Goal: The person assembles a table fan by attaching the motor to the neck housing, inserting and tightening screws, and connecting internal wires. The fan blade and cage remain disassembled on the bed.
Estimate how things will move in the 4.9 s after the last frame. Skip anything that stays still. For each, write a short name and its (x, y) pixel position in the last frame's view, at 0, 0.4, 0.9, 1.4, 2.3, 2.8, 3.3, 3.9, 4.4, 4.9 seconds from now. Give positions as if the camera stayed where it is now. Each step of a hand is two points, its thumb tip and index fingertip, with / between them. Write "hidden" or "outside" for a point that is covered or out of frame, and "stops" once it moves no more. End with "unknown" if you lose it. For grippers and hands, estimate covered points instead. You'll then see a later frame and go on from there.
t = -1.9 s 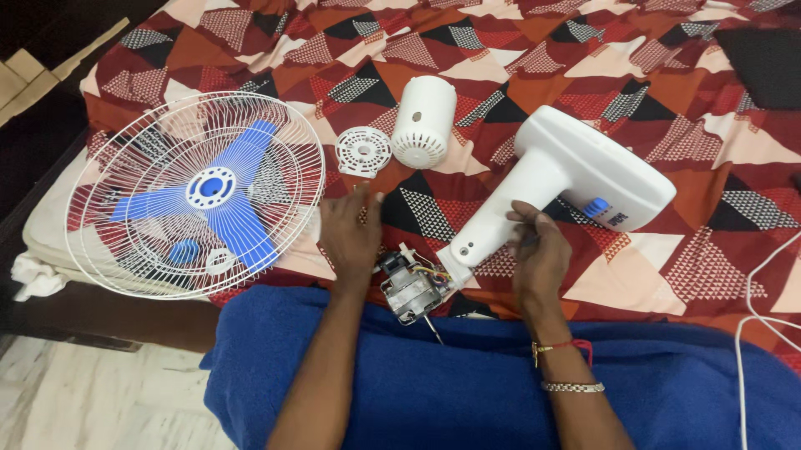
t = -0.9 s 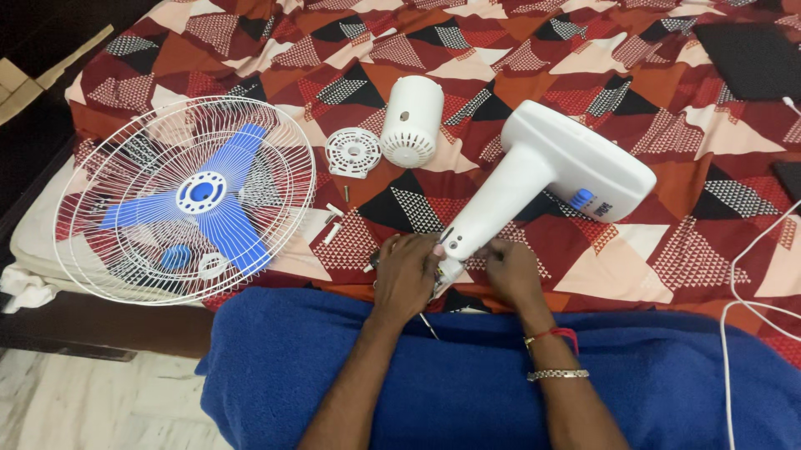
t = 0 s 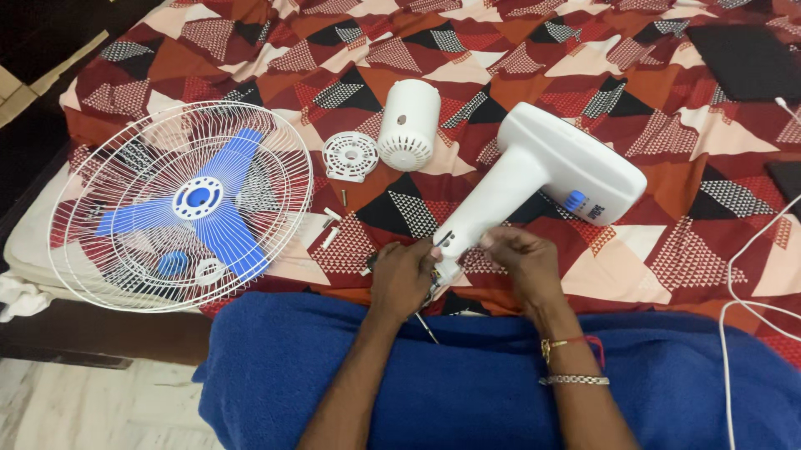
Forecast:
white fan base with neck: (541, 169) (541, 169) (541, 169) (541, 169) (541, 169) (541, 169) (541, 169) (579, 180) (619, 198) (662, 153)
fan motor with white bracket: (428, 278) (417, 276) (417, 276) (417, 276) (417, 276) (417, 276) (422, 267) (422, 261) stops
small blue screwdriver: (462, 242) (461, 239) (448, 264) (466, 258) (478, 246) (521, 252) hidden hidden hidden hidden
left hand: (437, 251)/(436, 249) (455, 254)/(445, 232) (454, 249)/(450, 237) (395, 217)/(385, 207) (366, 196)/(359, 170) (408, 227)/(386, 198) (468, 290)/(434, 242) (453, 289)/(438, 240) (449, 284)/(434, 236) (447, 282)/(432, 239)
right hand: (486, 247)/(485, 240) (478, 242)/(475, 232) (454, 250)/(456, 241) (472, 242)/(475, 226) (491, 233)/(498, 216) (529, 221)/(519, 216) (497, 242)/(513, 197) (499, 233)/(475, 200) (513, 236)/(498, 198) (562, 208)/(539, 171)

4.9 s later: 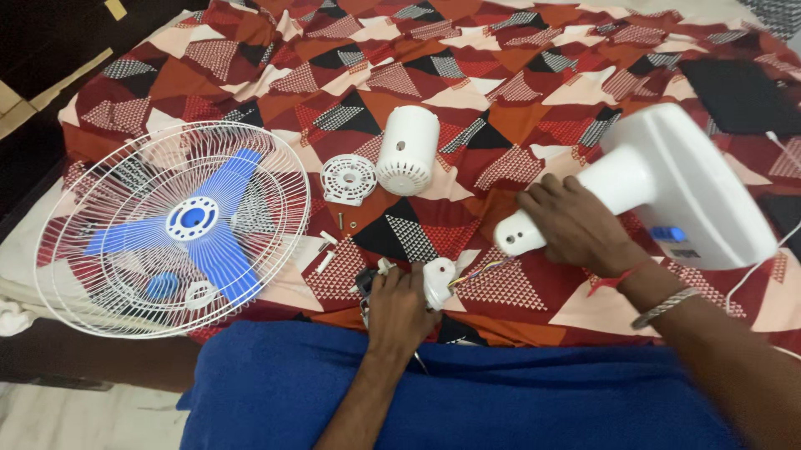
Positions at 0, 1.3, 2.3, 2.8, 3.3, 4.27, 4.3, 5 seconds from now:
white fan base with neck: (645, 188) (586, 185) stops
small blue screwdriver: hidden (506, 256) (480, 270) (469, 270) (541, 266) (627, 285) stops
left hand: (432, 310)/(417, 266) (433, 312)/(423, 263) (368, 264)/(365, 286) (395, 277)/(375, 281) (392, 272)/(382, 275) stops
right hand: (547, 239)/(524, 201) (508, 243)/(505, 225) (463, 267)/(466, 261) (453, 264)/(461, 258) (525, 254)/(530, 244) (653, 271)/(659, 265) (658, 272)/(665, 265) (681, 278)/(687, 279)

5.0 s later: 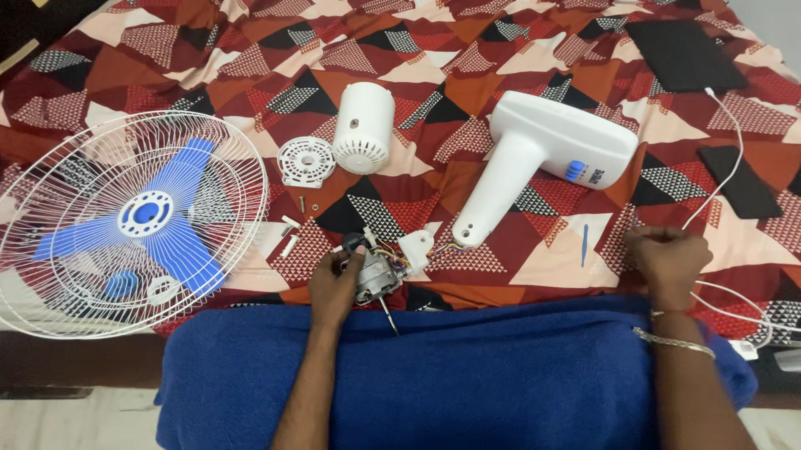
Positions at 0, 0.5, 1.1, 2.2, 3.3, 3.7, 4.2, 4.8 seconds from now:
fan motor with white bracket: (377, 271) (378, 271) (378, 267) (380, 267) (385, 259) (382, 261) (370, 257) (368, 257)
left hand: (360, 250)/(351, 256) (363, 248)/(354, 257) (384, 259)/(362, 257) (378, 254)/(352, 254) (387, 266)/(362, 241) (385, 270)/(372, 240) (370, 251)/(360, 235) (369, 252)/(358, 234)
right hand: (633, 235)/(639, 236) (611, 211)/(619, 213) (429, 257)/(436, 259) (409, 261)/(419, 264) (435, 261)/(425, 265) (432, 264)/(423, 268) (420, 262)/(410, 263) (401, 258)/(393, 261)

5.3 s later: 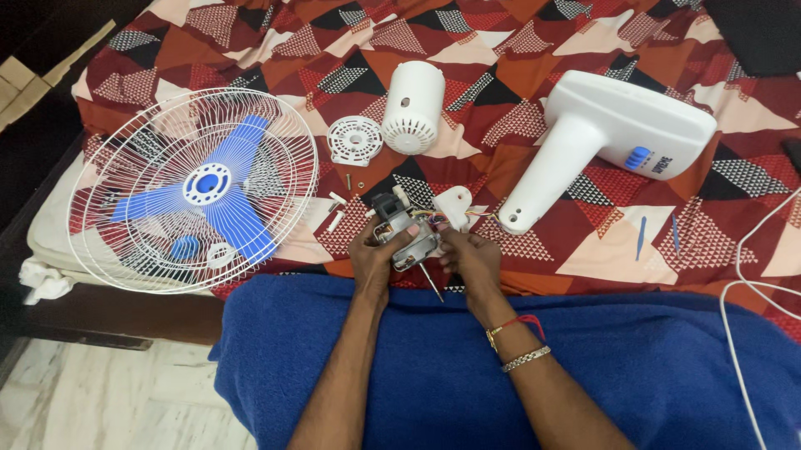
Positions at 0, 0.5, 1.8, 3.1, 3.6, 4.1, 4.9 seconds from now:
fan motor with white bracket: (412, 235) (414, 236) (412, 242) (427, 231) (439, 239) (441, 242) (466, 245)
small blue screwdriver: (641, 236) (641, 236) (650, 234) (477, 252) hidden hidden hidden
left hand: (413, 231)/(402, 212) (421, 236)/(404, 214) (419, 233)/(403, 220) (457, 255)/(415, 203) (455, 272)/(425, 206) (455, 268)/(419, 218) (432, 294)/(435, 284)
right hand: (444, 230)/(444, 244) (447, 229)/(443, 245) (648, 226)/(657, 237) (484, 208)/(457, 234) (482, 206)/(464, 208) (475, 205)/(457, 221) (517, 202)/(486, 200)

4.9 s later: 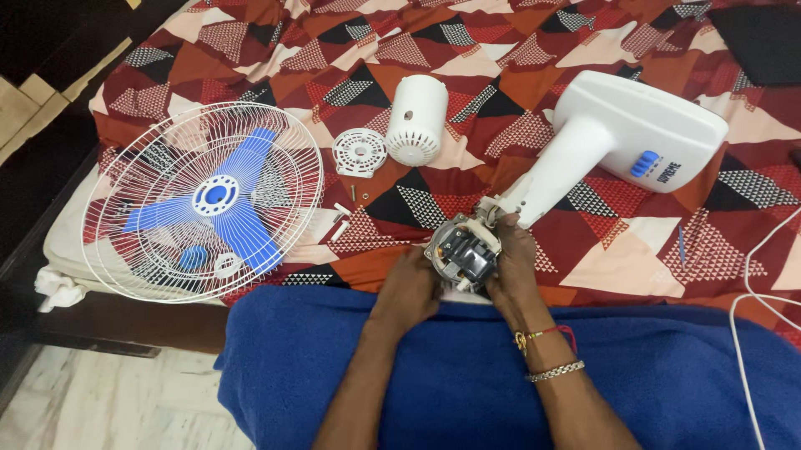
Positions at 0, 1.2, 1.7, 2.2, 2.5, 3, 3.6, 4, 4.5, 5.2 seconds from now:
fan motor with white bracket: (464, 252) (443, 249) (448, 255) (441, 258) (439, 260) (439, 263) (436, 264) (435, 264) (435, 263) (429, 272)
small blue screwdriver: hidden hidden (522, 224) (455, 241) (439, 249) (442, 248) (445, 246) (435, 249) (433, 258) (426, 256)
left hand: (431, 301)/(434, 291) (458, 281)/(424, 219) (458, 281)/(442, 237) (455, 284)/(437, 235) (450, 286)/(441, 239) (450, 280)/(443, 246) (451, 278)/(443, 242) (448, 276)/(440, 241) (447, 280)/(439, 257) (430, 261)/(434, 241)
right hand: (513, 210)/(483, 208) (455, 239)/(464, 211) (519, 216)/(510, 214) (457, 236)/(448, 233) (438, 251)/(441, 241) (435, 247)/(440, 242) (435, 245)/(446, 227) (432, 245)/(437, 232) (444, 253)/(428, 238) (436, 248)/(430, 237)

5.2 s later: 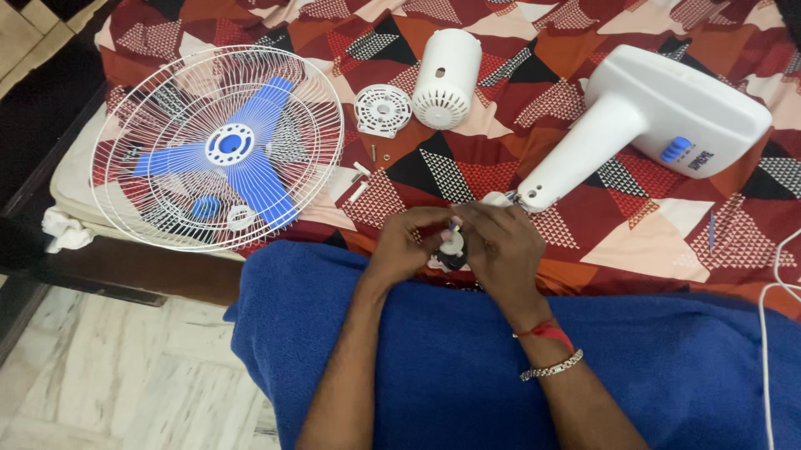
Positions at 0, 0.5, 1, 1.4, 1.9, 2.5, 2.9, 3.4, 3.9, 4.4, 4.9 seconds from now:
left hand: (453, 234)/(459, 213) (450, 229)/(455, 214) (441, 240)/(451, 212) (443, 239)/(451, 214) (443, 239)/(451, 215) (444, 239)/(452, 215) (446, 242)/(454, 214) (456, 258)/(459, 222) (453, 261)/(459, 225) (458, 260)/(457, 225) (454, 263)/(454, 235)
right hand: (463, 220)/(458, 207) (470, 214)/(459, 210) (454, 216)/(452, 201) (464, 213)/(464, 199) (464, 214)/(465, 199) (463, 213)/(465, 199) (462, 213)/(464, 203) (457, 228)/(464, 219) (467, 224)/(466, 219) (457, 227)/(468, 223) (455, 236)/(449, 225)

